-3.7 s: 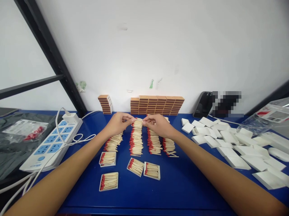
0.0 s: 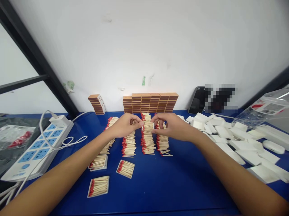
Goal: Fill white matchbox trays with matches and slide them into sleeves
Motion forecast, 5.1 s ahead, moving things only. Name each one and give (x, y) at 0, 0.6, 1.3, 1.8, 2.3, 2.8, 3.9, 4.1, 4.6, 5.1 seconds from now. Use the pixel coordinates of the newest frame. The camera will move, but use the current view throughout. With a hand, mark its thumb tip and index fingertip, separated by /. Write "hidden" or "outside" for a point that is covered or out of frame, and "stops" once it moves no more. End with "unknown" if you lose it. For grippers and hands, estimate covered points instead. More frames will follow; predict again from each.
right hand: (152, 131)/(153, 125) (153, 130)/(155, 129) (154, 129)/(155, 128) (155, 131)/(156, 132) (156, 133)/(149, 135) (156, 135)/(147, 136) (155, 130)/(153, 133) (154, 130)/(150, 129) (151, 130)/(150, 133) (145, 131)/(149, 131)

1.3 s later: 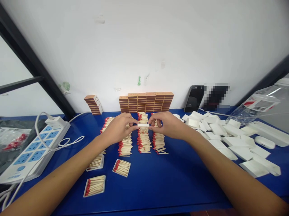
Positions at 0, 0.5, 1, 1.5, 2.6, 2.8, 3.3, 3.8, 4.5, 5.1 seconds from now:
right hand: (150, 128)/(150, 127) (150, 130)/(152, 132) (151, 132)/(145, 134) (152, 134)/(143, 135) (151, 129)/(148, 132) (150, 129)/(146, 129) (147, 129)/(146, 132) (141, 131)/(145, 131) (142, 125)/(143, 127) (143, 126)/(143, 125)

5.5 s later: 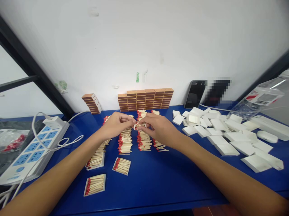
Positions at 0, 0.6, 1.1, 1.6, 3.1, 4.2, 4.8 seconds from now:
white matchbox tray: (139, 125) (139, 127) (139, 127) (134, 121) (140, 121) (139, 125) (138, 123)
left hand: (137, 123)/(137, 126) (139, 122)/(140, 123) (140, 123)/(138, 126) (131, 116)/(132, 119) (137, 117)/(137, 118) (137, 121)/(138, 122) (142, 126)/(142, 122)
right hand: (139, 128)/(140, 127) (140, 130)/(141, 129) (143, 126)/(147, 130) (145, 125)/(148, 128) (144, 121)/(144, 117) (143, 125)/(144, 129) (141, 125)/(143, 127)

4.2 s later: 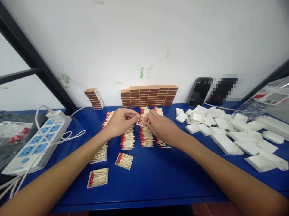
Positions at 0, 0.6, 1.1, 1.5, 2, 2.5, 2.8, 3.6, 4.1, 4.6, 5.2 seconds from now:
white matchbox tray: (142, 121) (142, 119) (141, 120) (141, 120) (136, 114) (135, 114) (135, 114) (135, 114) (137, 115) (139, 115) (143, 117)
left hand: (140, 117)/(141, 118) (145, 122)/(145, 118) (144, 125)/(144, 119) (143, 124)/(142, 118) (138, 117)/(135, 111) (137, 117)/(133, 110) (137, 119)/(134, 111) (137, 118)/(134, 111) (139, 120)/(133, 111) (141, 121)/(135, 111) (145, 124)/(139, 114)
right hand: (146, 122)/(147, 125) (144, 121)/(146, 123) (143, 122)/(147, 125) (143, 119)/(148, 124) (148, 118)/(151, 121) (150, 119)/(150, 123) (151, 121)/(151, 124) (154, 120)/(154, 121) (148, 114)/(149, 114) (146, 115)/(146, 117) (148, 118)/(147, 118)

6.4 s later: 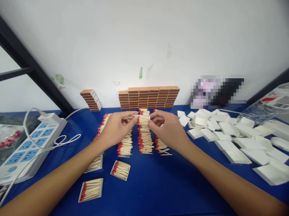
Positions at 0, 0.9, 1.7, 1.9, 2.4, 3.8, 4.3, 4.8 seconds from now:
left hand: (140, 118)/(139, 114) (137, 117)/(139, 114) (138, 117)/(132, 129) (139, 116)/(136, 125) (140, 118)/(130, 130) (140, 121)/(142, 119) (140, 121)/(142, 119) (139, 117)/(142, 113)
right hand: (149, 123)/(149, 122) (149, 123)/(150, 121) (151, 122)/(151, 119) (148, 122)/(146, 120) (146, 120)/(143, 121) (150, 122)/(147, 120) (152, 119)/(147, 119) (150, 117)/(148, 115)

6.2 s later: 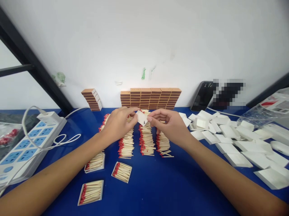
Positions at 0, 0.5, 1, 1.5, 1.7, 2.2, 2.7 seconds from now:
left hand: (137, 116)/(140, 110) (137, 116)/(141, 111) (138, 117)/(142, 114) (140, 115)/(141, 114) (139, 115)/(140, 114) (142, 115)/(144, 114) (142, 118)/(144, 117)

